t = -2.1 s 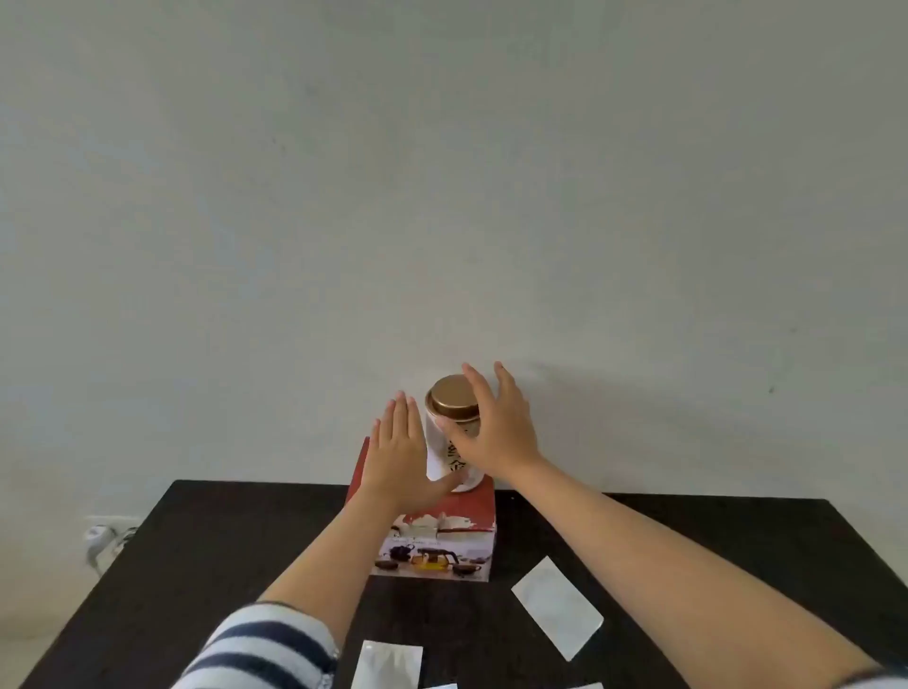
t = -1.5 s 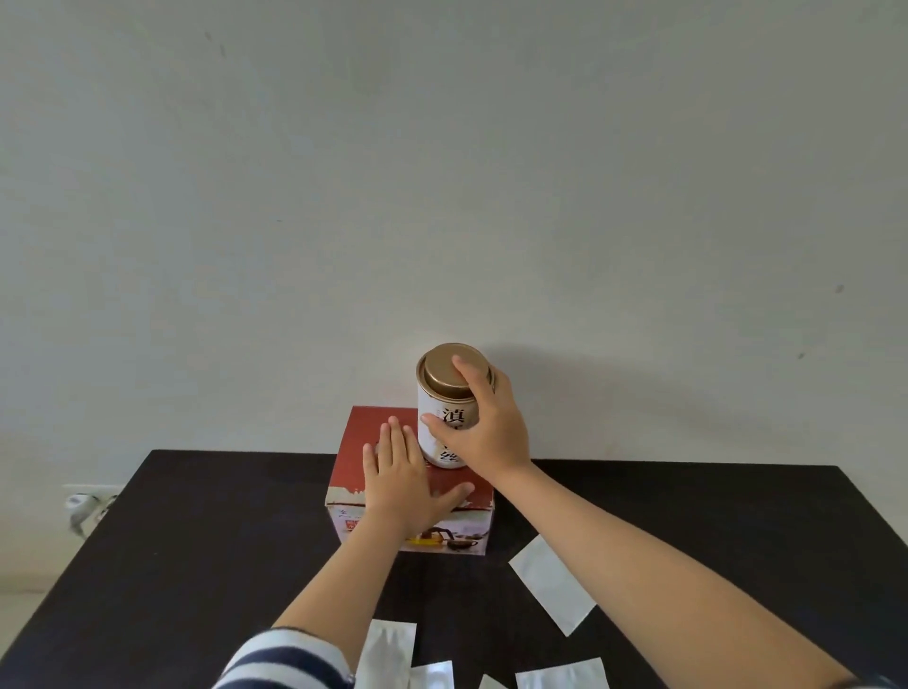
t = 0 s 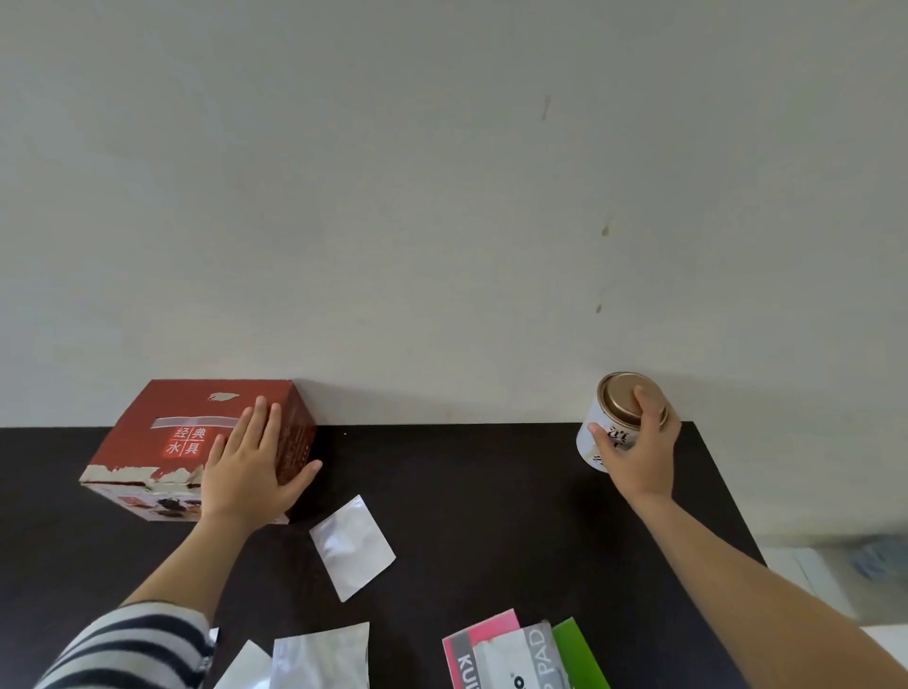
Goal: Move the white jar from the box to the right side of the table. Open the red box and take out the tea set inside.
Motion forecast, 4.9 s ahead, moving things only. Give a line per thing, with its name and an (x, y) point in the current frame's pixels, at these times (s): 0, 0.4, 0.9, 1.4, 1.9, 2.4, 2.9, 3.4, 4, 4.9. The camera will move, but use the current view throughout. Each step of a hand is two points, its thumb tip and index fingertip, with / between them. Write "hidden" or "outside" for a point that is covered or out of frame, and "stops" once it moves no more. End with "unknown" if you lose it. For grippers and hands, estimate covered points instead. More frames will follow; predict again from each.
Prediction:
red cardboard box: (199, 449) (199, 449) (199, 449) (199, 455) (201, 455) (195, 457) (194, 462) (147, 524) (142, 516) (175, 507)
left hand: (318, 460)/(273, 408) (317, 464)/(275, 404) (274, 441)/(260, 404) (160, 460)/(151, 410) (159, 462)/(152, 413) (172, 484)/(144, 412) (158, 497)/(111, 448) (94, 571)/(46, 513) (64, 433)/(53, 378) (116, 449)/(116, 406)
right hand: (591, 432)/(636, 386) (593, 432)/(635, 392) (413, 449)/(442, 409) (175, 503)/(189, 472) (164, 506)/(189, 479) (176, 503)/(195, 477) (201, 496)/(235, 456) (160, 582)/(188, 526) (169, 446)/(223, 385) (80, 545)/(103, 526)

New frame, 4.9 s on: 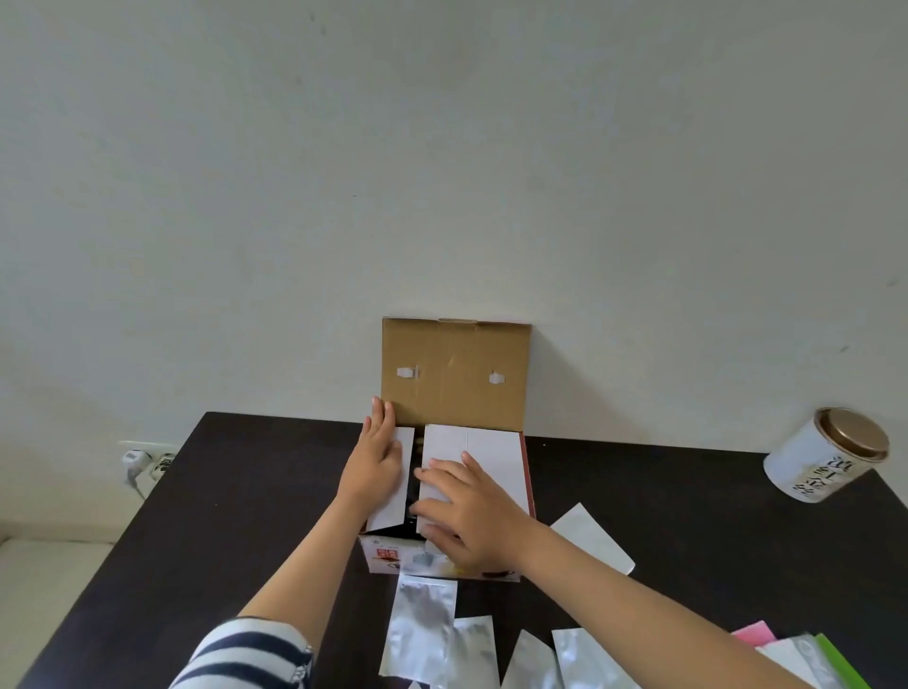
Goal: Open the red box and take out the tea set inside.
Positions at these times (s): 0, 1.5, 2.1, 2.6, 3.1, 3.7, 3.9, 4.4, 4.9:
stack of round wooden coasters: hidden (488, 492) (488, 492) (483, 488) (542, 468) (683, 531) (676, 504) (671, 463) (676, 466)
left hand: (394, 439)/(388, 400) (416, 436)/(389, 403) (398, 462)/(376, 434) (422, 470)/(369, 435) (445, 473)/(403, 447) (524, 512)/(411, 455) (517, 508)/(410, 456) stops
right hand: (424, 521)/(418, 507) (505, 486)/(528, 450) (479, 498)/(511, 453) (460, 517)/(499, 453) (512, 493)/(551, 445) (659, 555)/(694, 515) (654, 526)/(684, 492) (643, 476)/(674, 458) (535, 445)/(532, 423)

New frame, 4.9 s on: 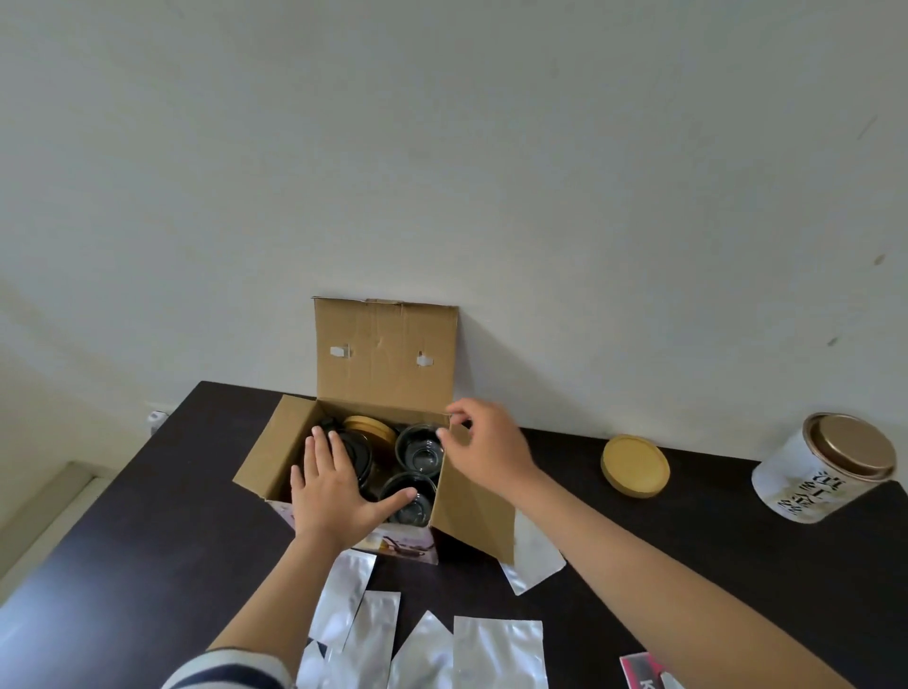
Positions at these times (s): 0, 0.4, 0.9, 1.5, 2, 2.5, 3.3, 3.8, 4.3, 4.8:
glass cup with black handle: (421, 450) (412, 447) (473, 416) (717, 519) (714, 466) (726, 465) stops
glass cup with black handle: (407, 501) (407, 501) (407, 501) (407, 501) (407, 501) (407, 501) (401, 489) (428, 443) (691, 576) (740, 539)
left hand: (413, 487)/(331, 432) (410, 489)/(329, 430) (407, 487)/(329, 430) (409, 486)/(332, 434) (407, 483)/(334, 436) (409, 480)/(334, 435) (363, 517)/(308, 434) (363, 518)/(307, 435) (431, 518)/(344, 446) (434, 518)/(347, 448)
right hand: (439, 430)/(445, 407) (390, 459)/(423, 421) (449, 426)/(486, 395) (699, 539)/(727, 499) (732, 488)/(717, 456) (631, 468)/(631, 427) (365, 505)/(411, 494) (395, 435)/(433, 424) (661, 561)/(706, 551) (715, 524)/(761, 530)

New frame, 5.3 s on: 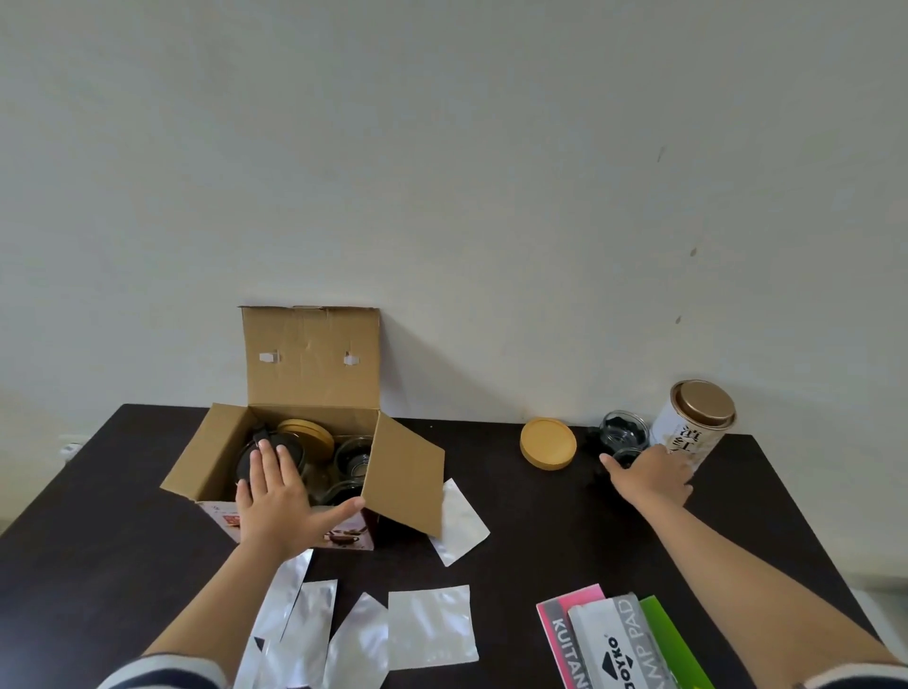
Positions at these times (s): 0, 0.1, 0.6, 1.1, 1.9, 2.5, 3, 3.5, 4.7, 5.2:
glass cup with black handle: (356, 459) (356, 459) (356, 459) (353, 462) (449, 439) (640, 521) stops
glass cup with black handle: (345, 494) (345, 494) (345, 494) (345, 494) (345, 494) (345, 494) (345, 494) (345, 494) (334, 447) (531, 511)
left hand: (363, 495)/(280, 446) (362, 494)/(279, 445) (356, 494)/(275, 442) (341, 488)/(275, 441) (358, 493)/(276, 441) (361, 496)/(281, 443) (362, 499)/(283, 445) (358, 496)/(276, 444) (282, 534)/(280, 440) (359, 497)/(274, 445)
right hand: (601, 457)/(648, 467) (585, 453)/(632, 451) (329, 439)/(347, 422) (333, 460)/(343, 455) (437, 456)/(465, 439) (634, 555)/(649, 487) (634, 553)/(651, 489) (496, 489)/(510, 447) (297, 456)/(326, 435) (498, 516)/(530, 501)

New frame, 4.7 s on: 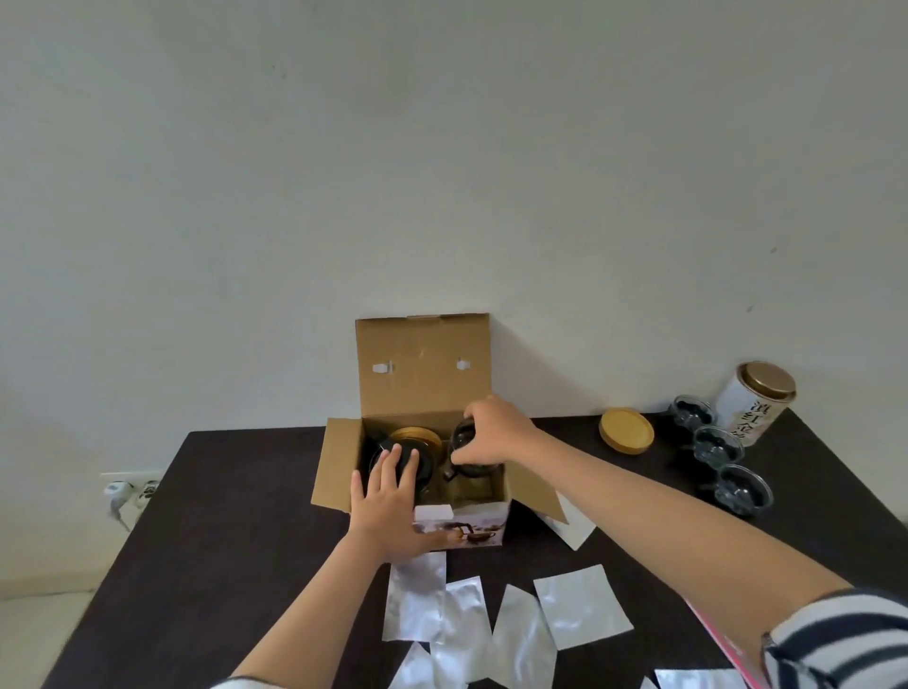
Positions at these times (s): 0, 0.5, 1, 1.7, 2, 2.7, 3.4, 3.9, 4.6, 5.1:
stack of round wooden coasters: (416, 440) (416, 440) (416, 440) (416, 440) (416, 440) (416, 440) (403, 436) (474, 402) (659, 490) (655, 484)
glass cup with black handle: (472, 448) (667, 488) (807, 454) (766, 464) (776, 465) stops
left hand: (462, 532)/(414, 446) (531, 488)/(414, 452) (525, 493)/(418, 451) (530, 491)/(417, 451) (525, 493)/(416, 450) (459, 490)/(421, 449) (437, 501)/(417, 457) (434, 499)/(411, 459) (455, 494)/(410, 450) (461, 486)/(406, 460)
right hand: (450, 458)/(466, 437) (650, 492)/(669, 477) (776, 447)/(812, 450) (748, 458)/(779, 453) (734, 440)/(749, 432) (439, 426)/(460, 434) (388, 423)/(418, 450) (470, 383)/(487, 395) (635, 509)/(675, 480) (642, 517)/(681, 478)

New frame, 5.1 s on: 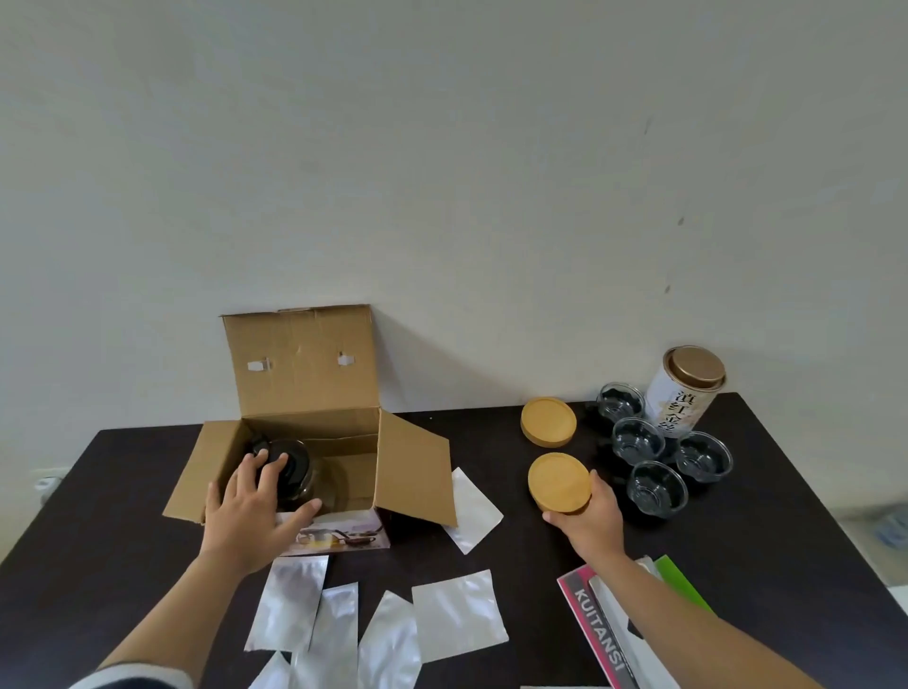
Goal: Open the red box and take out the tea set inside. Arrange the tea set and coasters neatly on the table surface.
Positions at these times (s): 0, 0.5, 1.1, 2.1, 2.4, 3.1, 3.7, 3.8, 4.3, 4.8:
red cardboard box: (304, 486) (304, 486) (304, 486) (293, 488) (262, 487) (225, 489) (243, 486) (251, 483) (249, 482) (211, 500)
stack of round wooden coasters: (559, 483) (554, 481) (512, 476) (456, 482) stops
glass teapot with black lid: (284, 473) (286, 474) (267, 474) (260, 477) (252, 467) (363, 455) (381, 445) (384, 443) (372, 446) (372, 446)
left hand: (316, 495)/(282, 463) (317, 496)/(281, 462) (304, 503)/(283, 450) (278, 537)/(219, 451) (248, 537)/(183, 455) (197, 542)/(135, 453) (217, 535)/(158, 445) (225, 532)/(166, 443) (205, 483)/(136, 468) (145, 510)/(93, 498)
right hand: (541, 518)/(592, 475) (538, 518)/(590, 469) (503, 503)/(538, 483) (255, 511)/(281, 432) (250, 486)/(288, 402) (354, 465)/(393, 397) (376, 452)/(409, 394) (377, 452)/(410, 397) (325, 498)/(345, 517) (263, 530)/(260, 531)

